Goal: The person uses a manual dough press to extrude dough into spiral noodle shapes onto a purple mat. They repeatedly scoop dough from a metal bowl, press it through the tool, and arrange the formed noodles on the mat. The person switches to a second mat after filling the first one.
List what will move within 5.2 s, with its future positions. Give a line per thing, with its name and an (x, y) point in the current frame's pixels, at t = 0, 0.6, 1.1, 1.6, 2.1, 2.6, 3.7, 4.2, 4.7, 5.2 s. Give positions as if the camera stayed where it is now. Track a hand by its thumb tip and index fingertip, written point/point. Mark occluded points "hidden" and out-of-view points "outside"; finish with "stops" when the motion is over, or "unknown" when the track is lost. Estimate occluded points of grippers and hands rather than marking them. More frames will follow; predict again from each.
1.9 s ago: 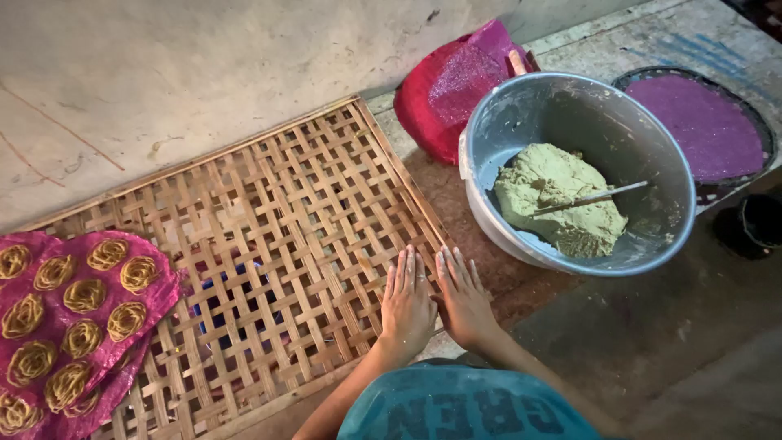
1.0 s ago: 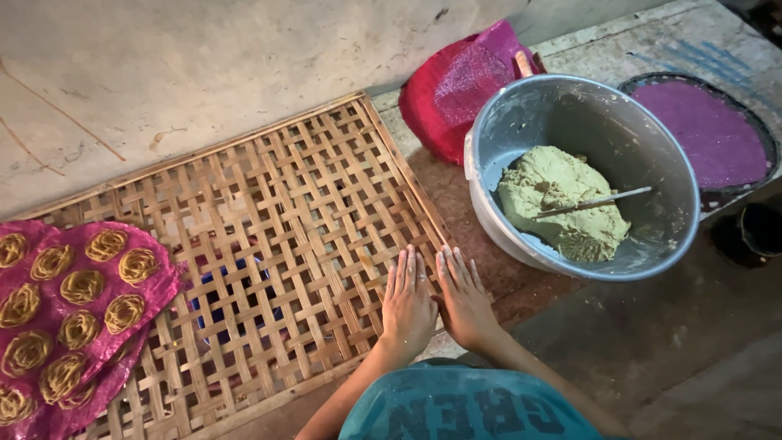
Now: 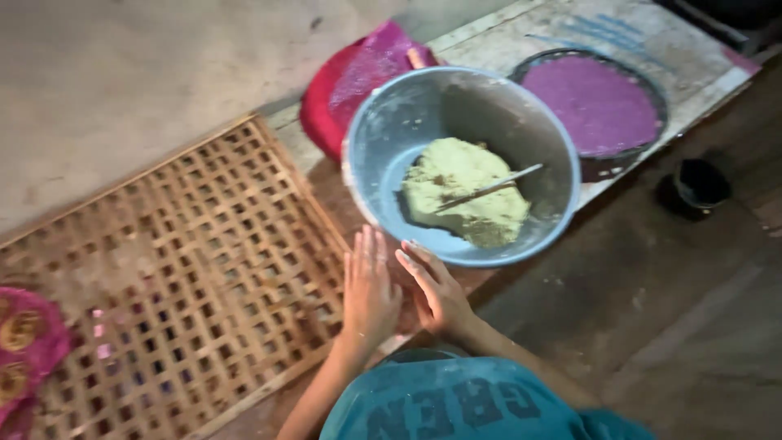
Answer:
large metal bowl: (462, 165) (514, 137) (503, 149) (488, 176) (494, 183) (563, 118) stops
wooden dough press: (419, 57) (419, 57) (419, 57) (419, 57) (419, 57) (461, 71) (653, 96) (626, 106) (633, 97) (632, 94)
round basket tray with purple mat: (590, 108) (590, 108) (590, 108) (640, 91) (641, 91) (645, 81) stops
left hand: (392, 284)/(377, 235) (431, 205)/(392, 186) (444, 197)/(414, 168) (443, 224)/(417, 204) (538, 338)/(510, 339) (655, 280)/(651, 275) (640, 51)/(643, 36) (604, 71)/(616, 65) (611, 59)/(623, 55) (613, 54)/(624, 51)
right hand: (421, 286)/(402, 251) (678, 235)/(677, 210) (682, 168)/(674, 149) (653, 116)/(648, 96) (575, 88)/(558, 79) (515, 70)/(498, 67) (730, 50)/(722, 91) (693, 65)/(700, 93) (703, 54)/(716, 78) (706, 52)/(716, 73)

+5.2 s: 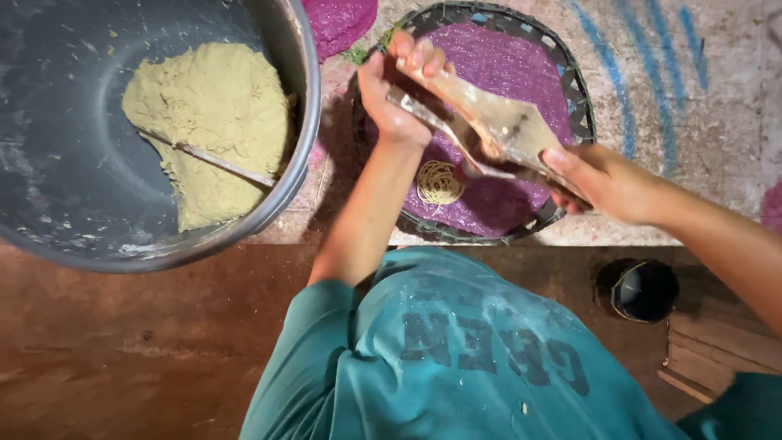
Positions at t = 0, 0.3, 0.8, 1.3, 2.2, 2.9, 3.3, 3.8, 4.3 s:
wooden dough press: (491, 137) (493, 129) (503, 116) (504, 115) (444, 122) (441, 130) (455, 108) (464, 104) (455, 89)
round basket tray with purple mat: (477, 123) (477, 123) (477, 127) (482, 135) stops
left hand: (376, 49)/(401, 58) (399, 65)/(443, 70) (414, 187)/(421, 161) (392, 172)/(351, 130) (336, 57)/(368, 71) (326, 62)/(359, 78) (353, 42)/(390, 44) (408, 153)/(409, 120) outside/(376, 19)
right hand: (552, 153)/(557, 194) (544, 153)/(543, 184) (555, 145)/(541, 170) (567, 140)/(531, 175) (497, 128)/(505, 163) (495, 134)/(507, 175) (509, 114)/(514, 143) (511, 115)/(504, 132) (502, 91)/(504, 132)

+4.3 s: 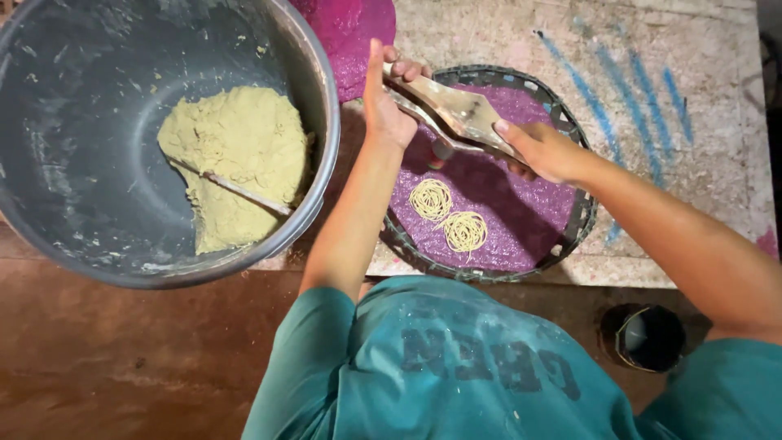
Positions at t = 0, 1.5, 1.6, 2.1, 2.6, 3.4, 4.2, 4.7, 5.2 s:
wooden dough press: (458, 119) (463, 103) (465, 107) (485, 91) (412, 200) (169, 236) (29, 208) (36, 201) (100, 206)
flat stick spatula: (231, 187) (231, 187) (231, 187) (231, 187) (231, 187) hidden (227, 149) (188, 173) (125, 212)
left hand: (371, 42)/(388, 59) (378, 40)/(395, 55) (369, 64)/(405, 64) (415, 107)/(418, 110) (453, 226)/(456, 215) (140, 285)/(178, 264) (71, 202)/outside (76, 205)/outside (146, 217)/(89, 178)
right hand: (501, 123)/(504, 160) (509, 108)/(526, 145) (512, 115)/(525, 150) (523, 107)/(525, 143) (493, 241)/(520, 176) (224, 100)/(211, 128) (219, 182)/(217, 181) (247, 228)/(249, 222) (176, 197)/(175, 194)

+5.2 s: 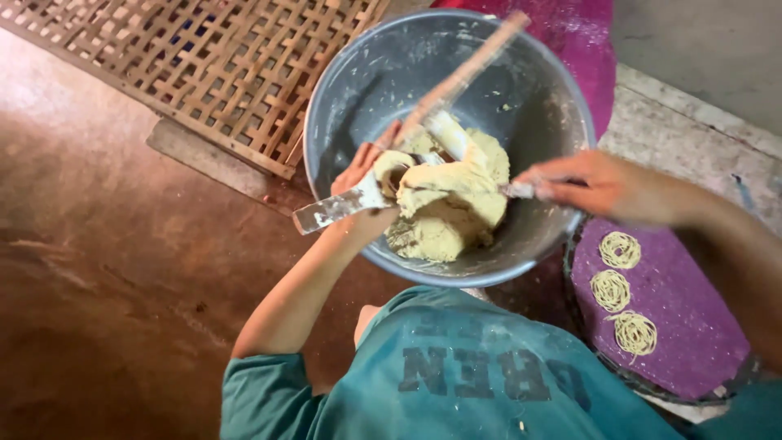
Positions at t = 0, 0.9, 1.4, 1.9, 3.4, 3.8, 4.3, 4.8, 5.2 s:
wooden dough press: (397, 169) (426, 174) (414, 159) (383, 110) (630, 311) (707, 256) outside (724, 269) (696, 286)
round basket tray with purple mat: (666, 299) (666, 299) (666, 299) (666, 299) (666, 299) (666, 299) (593, 268) (637, 269) (733, 278)
flat stick spatula: (495, 189) (510, 180) (506, 160) (429, 176) (409, 183) stops
left hand: (422, 192)/(405, 146) (439, 197)/(435, 155) (442, 193)/(439, 137) (389, 126)/(376, 92) (635, 291)/(625, 283) (680, 292)/(687, 261) (552, 198)/(543, 184) (548, 280)/(522, 243) (646, 175)/(695, 185)
right hand: (529, 194)/(501, 189) (479, 195)/(474, 187) (467, 181)/(463, 167) (453, 205)/(442, 170) (696, 349)/(719, 344) (755, 353)/(709, 283) (760, 369)/(744, 324) (775, 341)/(697, 321) (719, 320)/(673, 341)

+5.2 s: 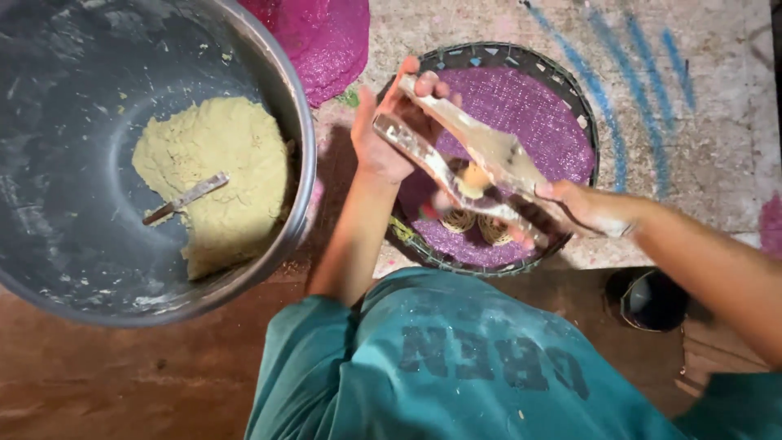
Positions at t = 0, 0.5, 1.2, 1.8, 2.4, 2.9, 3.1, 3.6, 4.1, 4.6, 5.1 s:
wooden dough press: (483, 169) (462, 139) (449, 118) (477, 121) (504, 103) (474, 94) (475, 86) (486, 66) (493, 62) (503, 52) (415, 114)
left hand: (359, 84)/(412, 68) (367, 71)/(389, 70) (346, 43)/(370, 46) (392, 90)/(419, 96) (414, 77)/(429, 58) (375, 14)/(400, 33) (378, 16)/(402, 32) outside/(408, 6) outside (443, 83)/(443, 73) (445, 151)/(450, 108)
right hand: (530, 184)/(508, 219) (509, 152)/(515, 191) (494, 135)/(509, 179) (528, 142)/(526, 176) (550, 127)/(530, 162) (516, 102)/(519, 144) (519, 93)/(527, 133) (531, 72)/(537, 108) (540, 70)/(539, 97) (538, 73)/(536, 101) (509, 160)/(510, 81)

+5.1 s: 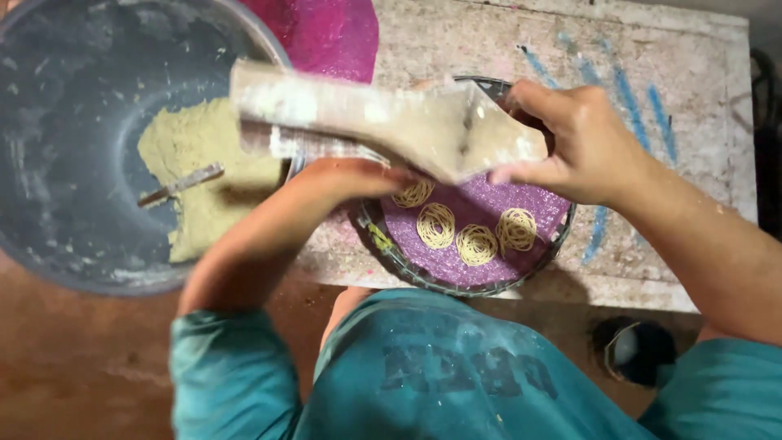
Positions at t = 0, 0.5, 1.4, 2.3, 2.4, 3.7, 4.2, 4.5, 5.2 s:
wooden dough press: (422, 132) (300, 324) (42, 187) outside outside (129, 198) (112, 201) (100, 189) (90, 198)
flat stick spatula: (181, 185) (181, 185) (181, 185) (178, 181) (196, 181) (229, 155) (183, 165) (187, 171) (166, 161)
left hand: (445, 168)/(454, 132) (278, 349)/(294, 303) (73, 227)/(50, 189) (32, 185)/outside (23, 185)/outside (143, 206)/(93, 161) (147, 211)/(92, 166) (149, 205)/(94, 163) (131, 208)/(66, 158)
right hand: (500, 180)/(508, 114) (381, 310)/(365, 302) (36, 130)/(14, 105) (129, 171)/(100, 168) (177, 180)/(154, 165) (189, 168)/(184, 154) (156, 167)/(145, 163) (163, 177)/(160, 168) (120, 173)/(117, 165)

